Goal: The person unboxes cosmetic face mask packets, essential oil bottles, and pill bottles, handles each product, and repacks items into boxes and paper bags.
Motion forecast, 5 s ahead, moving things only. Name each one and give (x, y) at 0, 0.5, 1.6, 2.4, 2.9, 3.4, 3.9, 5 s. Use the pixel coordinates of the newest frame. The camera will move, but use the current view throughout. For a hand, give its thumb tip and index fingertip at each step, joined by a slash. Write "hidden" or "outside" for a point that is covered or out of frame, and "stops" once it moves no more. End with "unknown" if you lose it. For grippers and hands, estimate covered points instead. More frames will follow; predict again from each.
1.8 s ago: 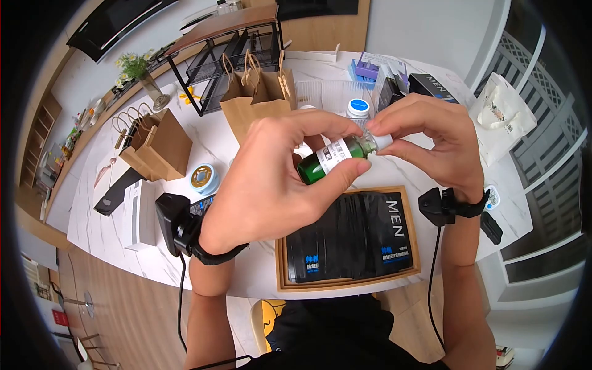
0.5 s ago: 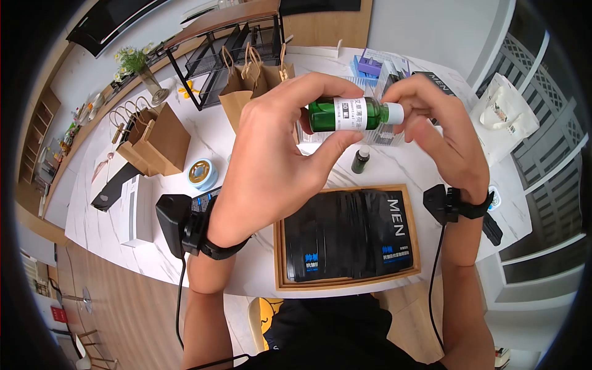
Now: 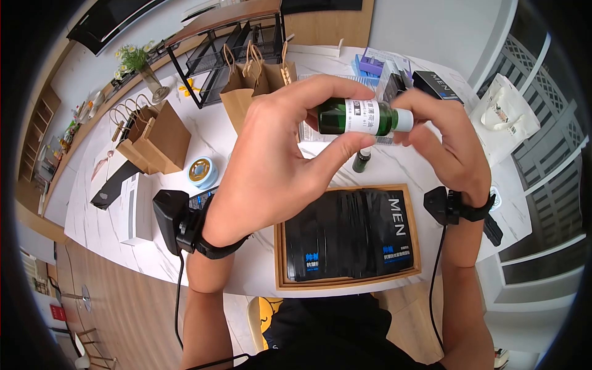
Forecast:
green essential oil bottle with white cap: (363, 117) (358, 113) (313, 108) (335, 113) (345, 112) (347, 116) (333, 116) (211, 100)
green essential oil bottle with white cap: (362, 160) (362, 160) (362, 159) (368, 118) (383, 118) (377, 129) (359, 124) (218, 101)
left hand: (362, 141)/(361, 99) (359, 139)/(357, 95) (324, 116)/(317, 77) (374, 134)/(364, 115) (366, 128)/(361, 102) (370, 147)/(367, 122) (351, 144)/(344, 121) (222, 106)/(213, 102)
right hand: (400, 129)/(400, 121) (391, 132)/(389, 113) (370, 152)/(369, 137) (380, 118)/(384, 113) (389, 100)/(401, 105) (377, 107)/(386, 114) (368, 109)/(377, 111) (453, 88)/(449, 95)

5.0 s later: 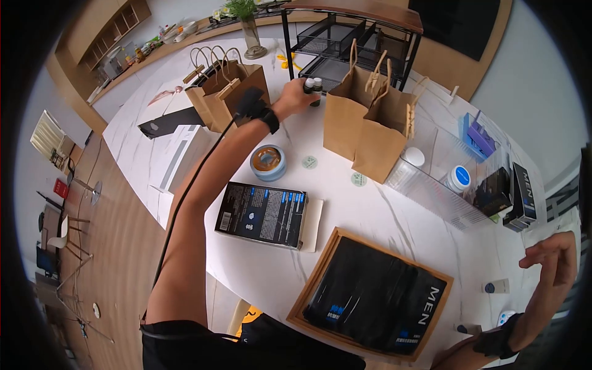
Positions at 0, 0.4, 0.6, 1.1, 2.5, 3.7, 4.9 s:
green essential oil bottle with white cap: (309, 87) (309, 92) (305, 92) (304, 88) (312, 85) (311, 87) (309, 117)
left hand: (319, 99)/(311, 90) (319, 104)/(311, 90) (309, 106)/(302, 91) (304, 99)/(297, 88) (321, 104)/(305, 86) (316, 101)/(305, 87) (290, 310)/(287, 276)
right hand: (551, 245)/(544, 245) (553, 247)/(546, 251) (551, 249)/(544, 252) (543, 259)/(542, 245) (539, 255)/(538, 243) (539, 254)/(536, 250) (439, 346)/(450, 327)

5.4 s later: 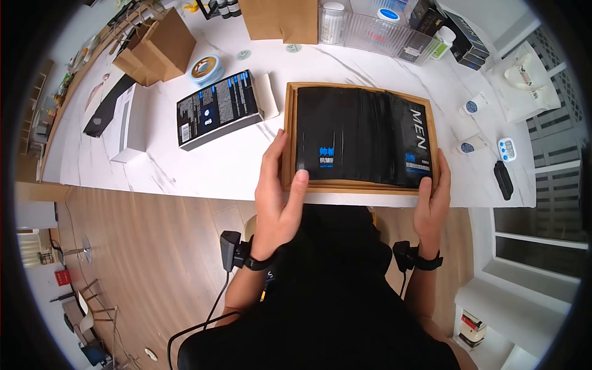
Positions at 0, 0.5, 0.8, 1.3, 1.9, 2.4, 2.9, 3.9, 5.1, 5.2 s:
stack of black MEN mask packets: (413, 141) (413, 141) (413, 141) (413, 141) (413, 141) (413, 141) (413, 141) (413, 141) (438, 130) (440, 128)
left hand: (303, 172)/(283, 136) (363, 191)/(326, 139) (373, 197)/(331, 132) (374, 203)/(333, 134) (399, 206)/(366, 135) (419, 219)/(392, 140) (403, 210)/(380, 134) (334, 180)/(313, 125) (328, 184)/(315, 129) (328, 184)/(315, 129)
right hand: (427, 176)/(442, 152) (426, 172)/(434, 153) (427, 172)/(432, 153) (426, 173)/(432, 153) (424, 173)/(432, 153) (426, 172)/(432, 153) (425, 172)/(433, 152) (414, 171)/(447, 144) (435, 160)/(453, 130) (440, 154)/(454, 134)

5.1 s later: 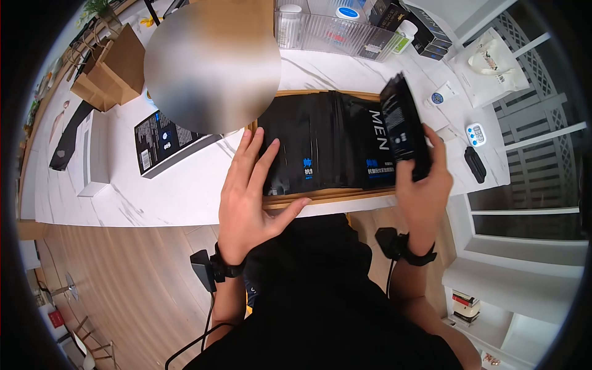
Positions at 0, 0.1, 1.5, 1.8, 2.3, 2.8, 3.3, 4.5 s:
stack of black MEN mask packets: (405, 127) (407, 124) (278, 213) (274, 212) (282, 209) (286, 203) (332, 164) (344, 163)
left hand: (298, 198)/(278, 143) (297, 198)/(278, 143) (263, 239)/(267, 213) (261, 237)/(262, 214) (262, 234)/(266, 213) (255, 228)/(271, 208) (247, 228)/(266, 204) (256, 222)/(261, 204)
right hand: (406, 159)/(422, 126) (410, 152)/(423, 130) (314, 200)/(328, 146) (304, 219)/(301, 191) (330, 204)/(321, 183) (339, 190)/(330, 166) (351, 167)/(373, 131) (358, 185)/(346, 163)

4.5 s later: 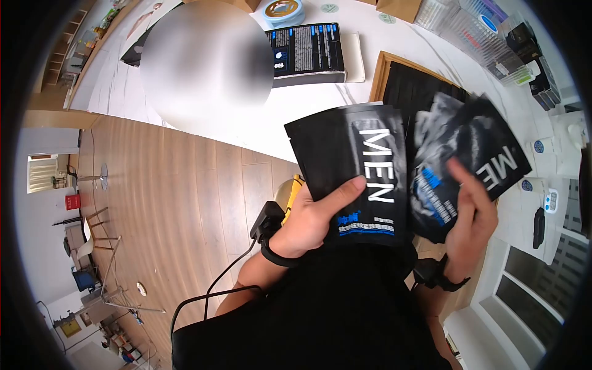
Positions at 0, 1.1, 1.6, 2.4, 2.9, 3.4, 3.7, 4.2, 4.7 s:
stack of black MEN mask packets: (462, 165) (482, 177) (504, 223) (508, 216) (505, 219) (503, 220) (511, 206) (546, 224) (539, 224)
single black MEN mask packet: hidden (348, 162) (496, 164) (527, 173) (511, 218) hidden hidden hidden hidden
single black MEN mask packet: hidden hidden hidden hidden (502, 167) (505, 154) (507, 202) hidden hidden
left hand: (361, 183)/(368, 166) (347, 167)/(351, 154) (470, 183)/(447, 170) (487, 160)/(487, 148) (498, 175)/(492, 156) (492, 179)/(481, 172) (490, 218)/(484, 199) (527, 239)/(545, 181) (526, 226)/(539, 188)
right hand: (466, 192)/(465, 166) (476, 195)/(477, 189) (495, 239)/(498, 231) (503, 228)/(503, 224) (501, 234)/(504, 224) (504, 237)/(503, 225) (501, 240)/(506, 223) (523, 233)/(560, 239) (515, 229)/(533, 220)

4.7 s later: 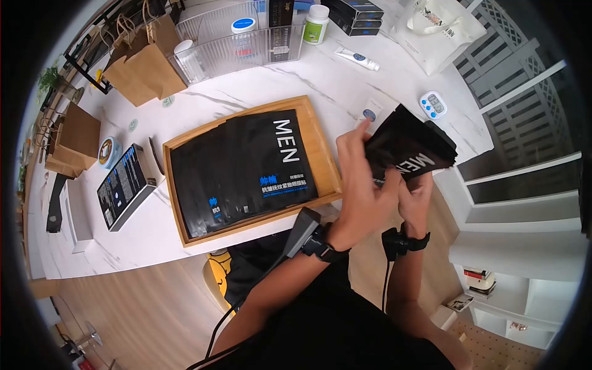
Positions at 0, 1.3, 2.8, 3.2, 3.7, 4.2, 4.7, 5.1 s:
stack of black MEN mask packets: (409, 148) (436, 160) (145, 196) (184, 164) (151, 193) (79, 192) (71, 232) (82, 222)
black face mask box: (126, 187) (119, 196) (95, 226) (108, 234) (114, 247) (101, 240) (97, 237) (93, 237)
left hand: (385, 168)/(366, 122) (139, 219)/(114, 172) (138, 261)/(101, 224) (137, 257)/(95, 219) (146, 261)/(76, 210) (130, 240)/(63, 211) (118, 228)/(63, 225) (117, 231)/(66, 222)
right hand: (390, 174)/(406, 147) (414, 169)/(418, 151) (163, 235)/(136, 197) (199, 171)/(170, 145) (139, 209)/(130, 164) (95, 240)/(90, 220) (88, 261)/(73, 211) (90, 242)/(76, 189)

